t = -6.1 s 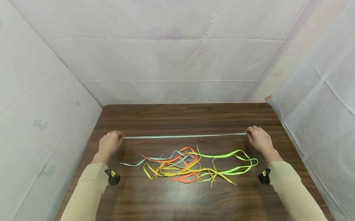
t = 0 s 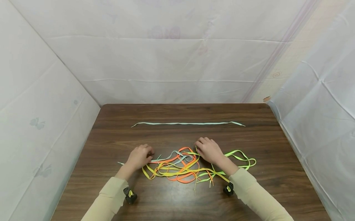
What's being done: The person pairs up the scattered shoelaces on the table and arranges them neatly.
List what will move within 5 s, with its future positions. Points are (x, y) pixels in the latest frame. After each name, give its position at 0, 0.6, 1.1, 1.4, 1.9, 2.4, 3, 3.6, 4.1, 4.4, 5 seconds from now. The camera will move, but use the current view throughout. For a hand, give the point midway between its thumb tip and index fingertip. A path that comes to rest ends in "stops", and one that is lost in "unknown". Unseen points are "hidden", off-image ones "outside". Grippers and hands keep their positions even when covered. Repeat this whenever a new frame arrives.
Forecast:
light blue shoelace: (173, 152) (173, 152) (173, 152) (173, 152) (173, 153) (173, 154) (175, 148) stops
left hand: (147, 157) (148, 161) (147, 162) (147, 161) (145, 155) (138, 155) (134, 155) (130, 155) (126, 155) (121, 154) (116, 154)
right hand: (191, 148) (182, 156) (180, 157) (180, 157) (182, 153) (188, 150) (196, 145) (204, 143) (214, 141) (220, 140) (229, 139)

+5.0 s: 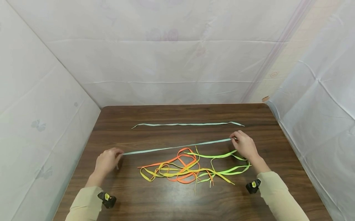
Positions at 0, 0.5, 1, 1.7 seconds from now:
light blue shoelace: (177, 147) (179, 146) (181, 144) (184, 137)
left hand: (117, 155) (113, 153) (114, 149) (118, 140)
right hand: (228, 139) (234, 139) (240, 139) (243, 134)

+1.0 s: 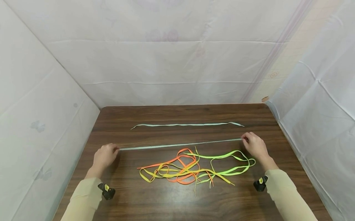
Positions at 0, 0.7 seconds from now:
light blue shoelace: (181, 145) (184, 137)
left hand: (114, 150) (117, 141)

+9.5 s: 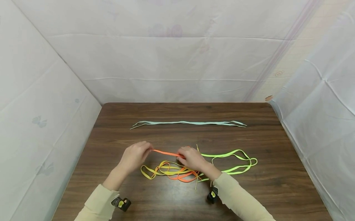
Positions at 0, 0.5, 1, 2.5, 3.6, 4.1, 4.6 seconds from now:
orange shoelace: (175, 155) (176, 153) (179, 153) (178, 149) (182, 146) (184, 143) (186, 137)
left hand: (147, 151) (141, 153) (134, 152) (121, 150) (117, 148) (119, 143) (121, 139)
right hand: (172, 158) (178, 156) (186, 156) (216, 150) (236, 147) (240, 142) (241, 136)

